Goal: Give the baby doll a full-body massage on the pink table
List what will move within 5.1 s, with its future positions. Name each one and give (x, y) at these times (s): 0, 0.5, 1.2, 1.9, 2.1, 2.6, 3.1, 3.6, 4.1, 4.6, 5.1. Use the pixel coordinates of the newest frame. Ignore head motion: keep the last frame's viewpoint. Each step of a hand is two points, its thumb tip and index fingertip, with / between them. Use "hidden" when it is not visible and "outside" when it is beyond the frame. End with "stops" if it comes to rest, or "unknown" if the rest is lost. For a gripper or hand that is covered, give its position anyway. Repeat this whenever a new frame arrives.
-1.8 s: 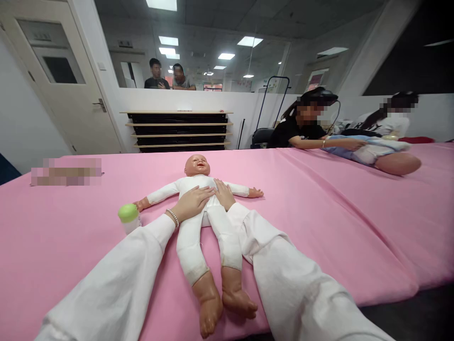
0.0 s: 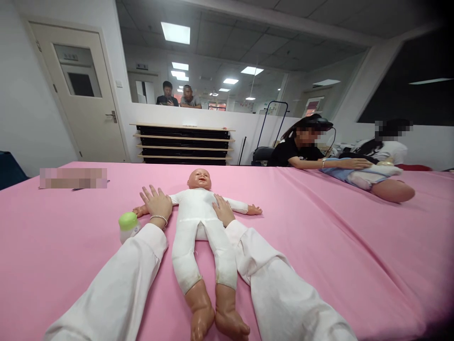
left hand: (166, 195)/(160, 189) (184, 198)/(184, 193) (184, 197)/(187, 189) (165, 197)/(164, 199) (161, 197)/(162, 202) (162, 198)/(162, 203) (172, 199)/(175, 196) (171, 200)/(173, 199) stops
right hand: (210, 206)/(213, 198) (211, 205)/(213, 199) (210, 205)/(213, 198) (211, 206)/(213, 198) (214, 205)/(217, 198) (237, 200)/(240, 199) (222, 203)/(220, 197) (246, 199)/(247, 190) (222, 204)/(219, 196) (237, 196)/(241, 185) (224, 203)/(222, 197)

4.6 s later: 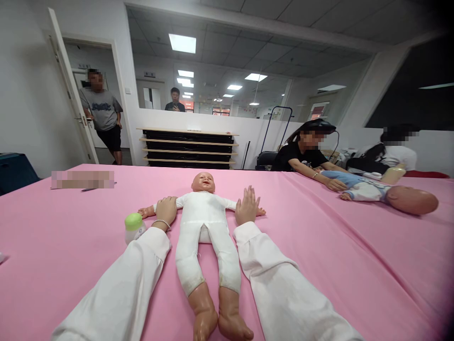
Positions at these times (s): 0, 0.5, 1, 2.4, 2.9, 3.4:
right hand: (241, 199)/(244, 188) (227, 206)/(225, 200) (238, 200)/(241, 190) (223, 204)/(220, 194) (235, 205)/(235, 199) (235, 200)/(237, 188)

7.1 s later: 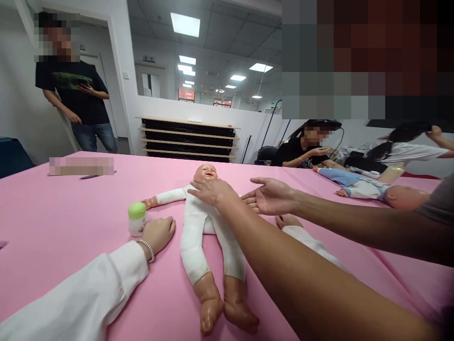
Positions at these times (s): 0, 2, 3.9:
left hand: (177, 224)/(172, 224) (162, 245)/(152, 255) (163, 246)/(154, 255)

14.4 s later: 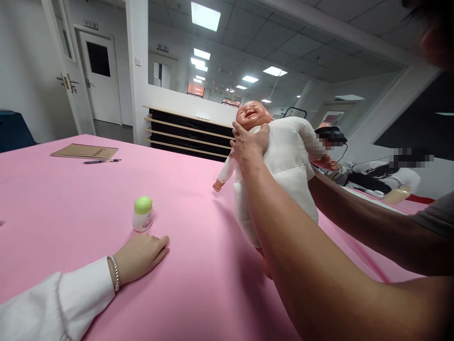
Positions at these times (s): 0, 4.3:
baby doll with white cloth body: (277, 170) (228, 209)

